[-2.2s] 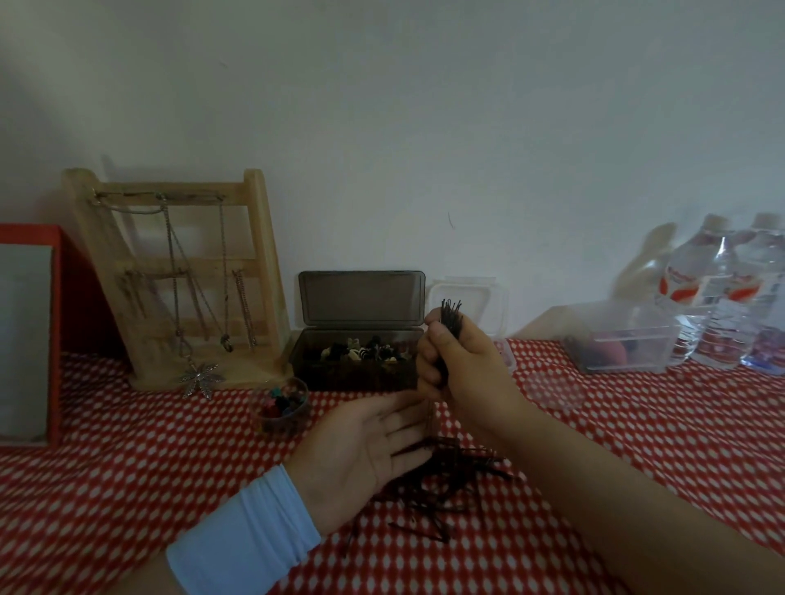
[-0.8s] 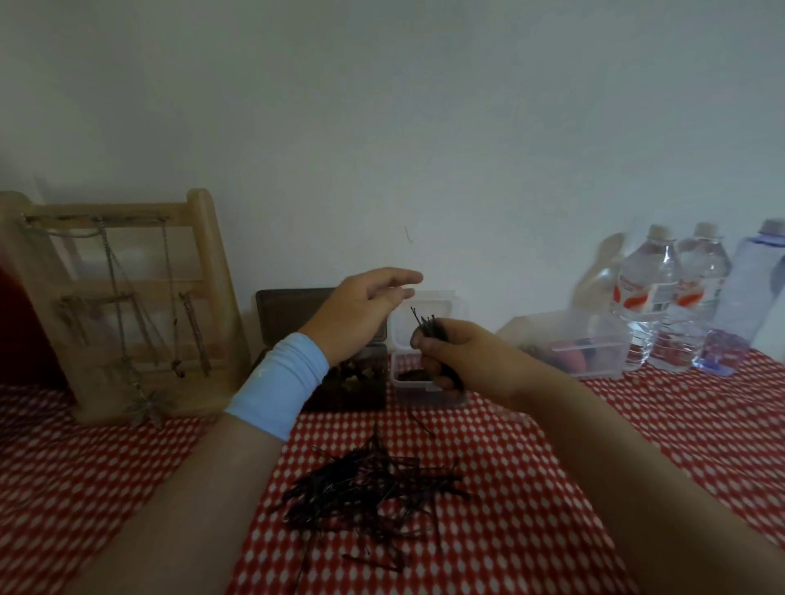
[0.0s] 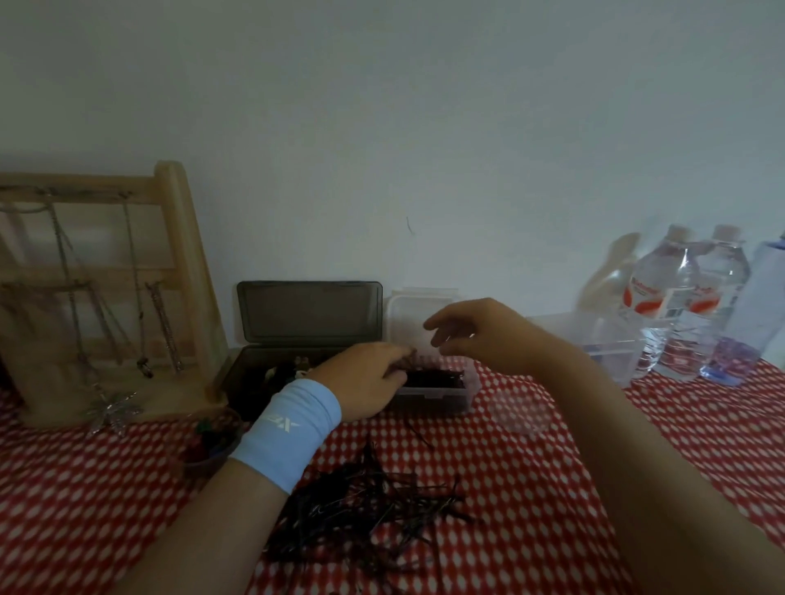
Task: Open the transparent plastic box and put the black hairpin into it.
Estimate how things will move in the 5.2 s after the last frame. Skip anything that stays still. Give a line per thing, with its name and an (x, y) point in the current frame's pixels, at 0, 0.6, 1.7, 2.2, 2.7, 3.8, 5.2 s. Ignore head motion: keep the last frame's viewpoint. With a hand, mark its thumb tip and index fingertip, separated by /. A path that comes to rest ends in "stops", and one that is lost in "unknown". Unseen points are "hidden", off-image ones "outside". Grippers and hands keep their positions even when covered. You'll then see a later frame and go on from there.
bunch of black hairpins: (432, 379) (415, 381) (432, 376) stops
pile of black hairpins: (362, 510) (362, 510) (362, 510) (362, 510) (367, 532) (383, 535) (323, 535)
left hand: (406, 366)/(421, 348) (368, 333)/(388, 332) (423, 369)/(425, 342) (384, 387)/(384, 394) (373, 495)/(388, 453) (420, 562)/(394, 417) (320, 551)/(327, 480)
right hand: (439, 349)/(423, 326) (401, 362)/(407, 363) (439, 323)/(430, 310) (410, 379)/(402, 381) (393, 427)/(391, 427) (431, 497)/(412, 482) (349, 520)/(333, 489)

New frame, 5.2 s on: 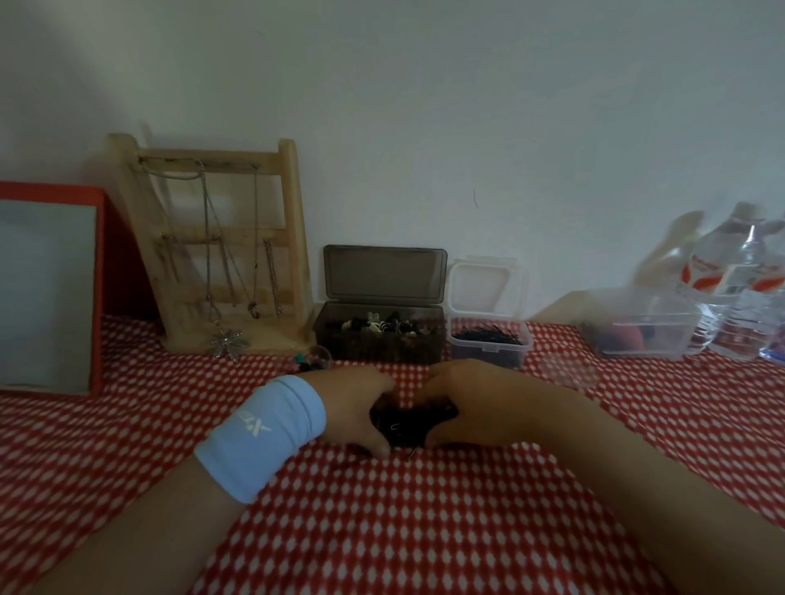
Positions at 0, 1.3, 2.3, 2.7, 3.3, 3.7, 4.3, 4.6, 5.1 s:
bunch of black hairpins: hidden (419, 364) (435, 373) (437, 355) (451, 330) (458, 314) (451, 322) (450, 325) (465, 333)
pile of black hairpins: (411, 423) (429, 433) stops
left hand: (396, 453)/(398, 406) (385, 427)/(382, 406) (415, 342)/(446, 331) (422, 341)/(445, 307) (426, 325)/(432, 296) (443, 364)/(454, 376) (430, 362)/(461, 348) (420, 346)/(456, 356) (442, 312)/(460, 280)
right hand: (420, 434)/(404, 412) (420, 370)/(411, 373) (410, 357)/(411, 376) (425, 374)/(403, 362) (435, 329)/(431, 322) (443, 313)/(441, 302) (440, 326)/(430, 325) (440, 331)/(430, 329) (452, 341)/(444, 345)

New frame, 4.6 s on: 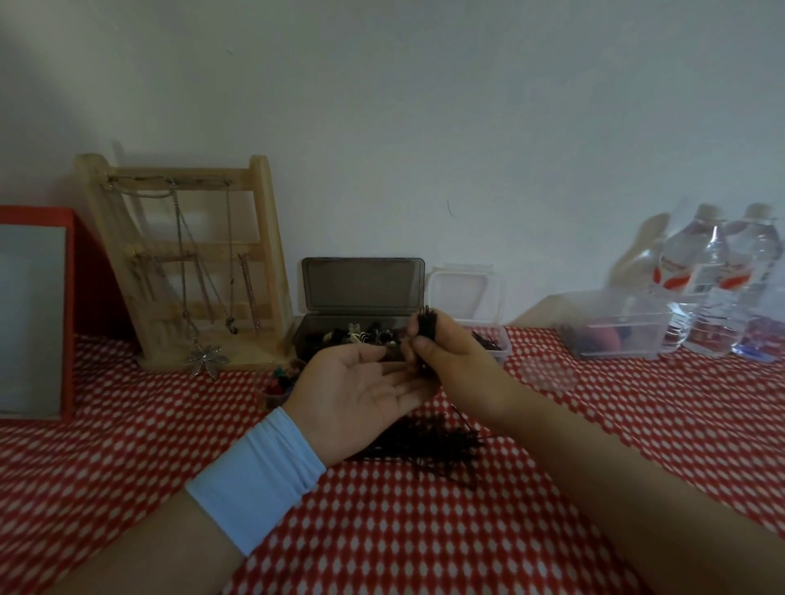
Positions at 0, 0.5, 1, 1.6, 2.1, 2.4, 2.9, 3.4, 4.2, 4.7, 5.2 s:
bunch of black hairpins: (426, 334) (443, 341) (466, 305) (470, 341) stops
left hand: (395, 356)/(433, 365) (416, 321)/(434, 289) (431, 282)/(449, 263) (464, 341)/(467, 318) (470, 347)/(482, 316) (470, 350)/(486, 323) (448, 321)/(456, 305) (410, 333)/(406, 344) (308, 362)/(317, 353) (364, 394)/(362, 384) (406, 438)/(427, 404)
right hand: (416, 340)/(405, 338) (428, 349)/(420, 354) (471, 310)/(454, 318) (491, 326)/(478, 316) (492, 328)/(485, 328) (496, 330)/(485, 325) (464, 320)/(457, 318) (420, 349)/(408, 348) (342, 374)/(325, 369) (370, 393)/(358, 386) (457, 442)/(419, 390)

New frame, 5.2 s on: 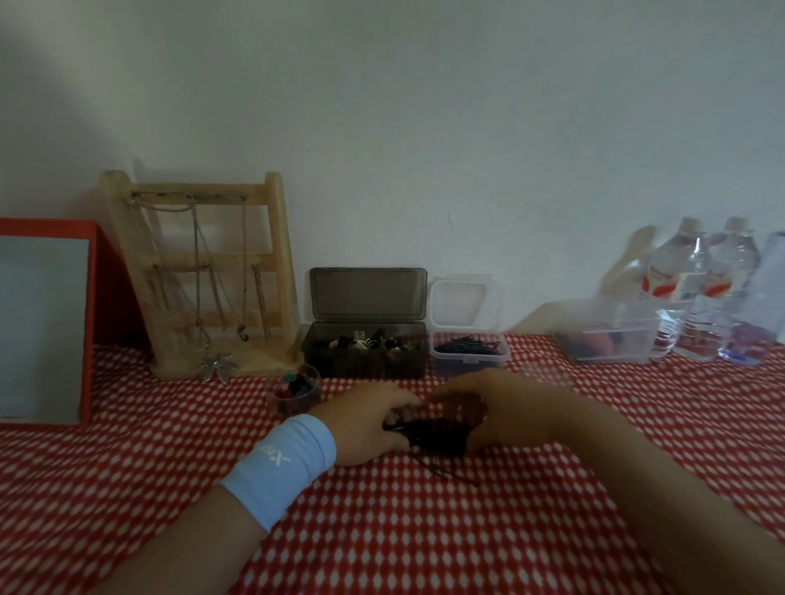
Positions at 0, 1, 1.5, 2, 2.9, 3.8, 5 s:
pile of black hairpins: (434, 436) (453, 429) (432, 431) (430, 428) (419, 424) (421, 440) (421, 440)
left hand: (413, 438)/(432, 405) (477, 459)/(458, 412) (422, 457)/(422, 380) (423, 436)/(438, 386) (420, 425)/(421, 410) (429, 371)/(453, 348) (439, 368)/(459, 358)
right hand: (461, 442)/(425, 393) (488, 444)/(479, 422) (456, 443)/(442, 410) (423, 448)/(428, 419) (453, 406)/(441, 403) (432, 391)/(425, 413) (432, 390)/(422, 409)

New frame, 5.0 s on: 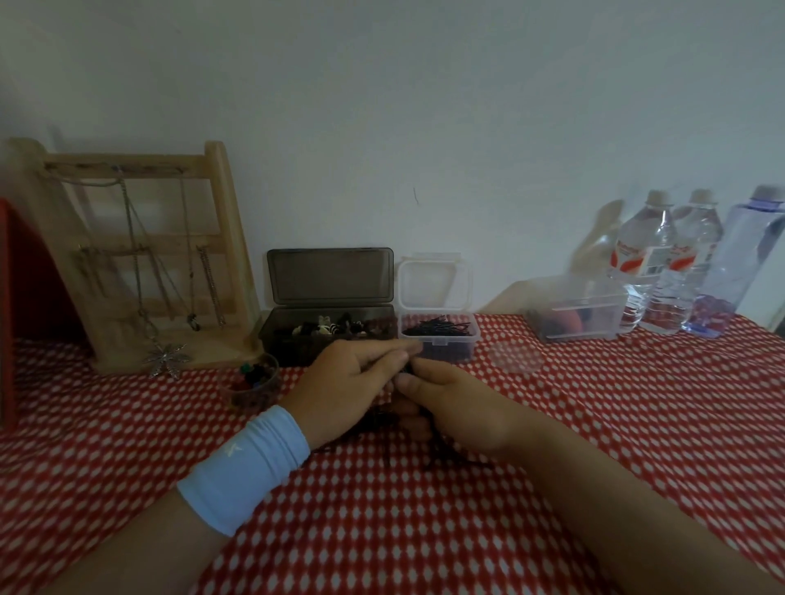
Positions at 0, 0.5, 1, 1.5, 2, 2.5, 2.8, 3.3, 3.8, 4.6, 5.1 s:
bunch of black hairpins: (415, 383) (427, 351) (437, 343) (473, 325) (452, 317) (434, 277) (419, 307) (438, 326) stops
pile of black hairpins: (378, 423) (378, 423) (378, 423) (378, 423) (378, 423) (378, 423) (378, 423) (378, 423) (378, 423) (378, 423) (422, 426)
left hand: (402, 351)/(423, 340) (395, 341)/(415, 323) (434, 397)/(447, 415) (419, 413)/(424, 421) (413, 363)/(446, 351) (369, 280)/(383, 272) (393, 297)/(415, 287) (436, 338)/(434, 306) (431, 316)/(435, 291) (413, 353)/(398, 355) (441, 468)/(435, 395)
right hand: (396, 376)/(385, 395) (412, 346)/(407, 355) (430, 320)/(418, 325) (463, 306)/(458, 310) (442, 303)/(425, 320) (429, 284)/(430, 295) (417, 316)/(410, 310) (456, 306)/(456, 307) (471, 300)/(467, 303) (412, 334)/(407, 341) (438, 398)/(424, 395)

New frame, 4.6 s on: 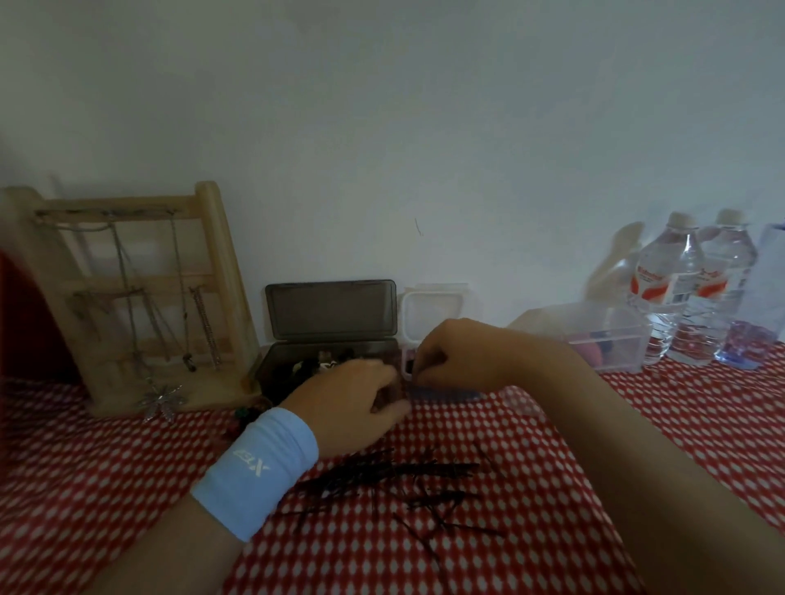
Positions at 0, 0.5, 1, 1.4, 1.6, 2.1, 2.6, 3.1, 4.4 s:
pile of black hairpins: (383, 476) (426, 478) (427, 477) (421, 481) (416, 479) (403, 469) (384, 472) (389, 472) (396, 456)
left hand: (415, 401)/(399, 399) (446, 538)/(440, 445) (434, 495)/(443, 447) (447, 508)/(446, 459) (436, 507)/(441, 445) (410, 480)/(412, 455) (344, 504)/(356, 454) (364, 508)/(374, 426) (395, 468)/(404, 437)
right hand: (414, 376)/(410, 383) (444, 448)/(429, 444) (460, 507)/(442, 470) (440, 528)/(449, 478) (442, 523)/(443, 487) (430, 490)/(417, 467) (406, 499)/(398, 455) (417, 477)/(397, 420) (404, 460)/(386, 437)

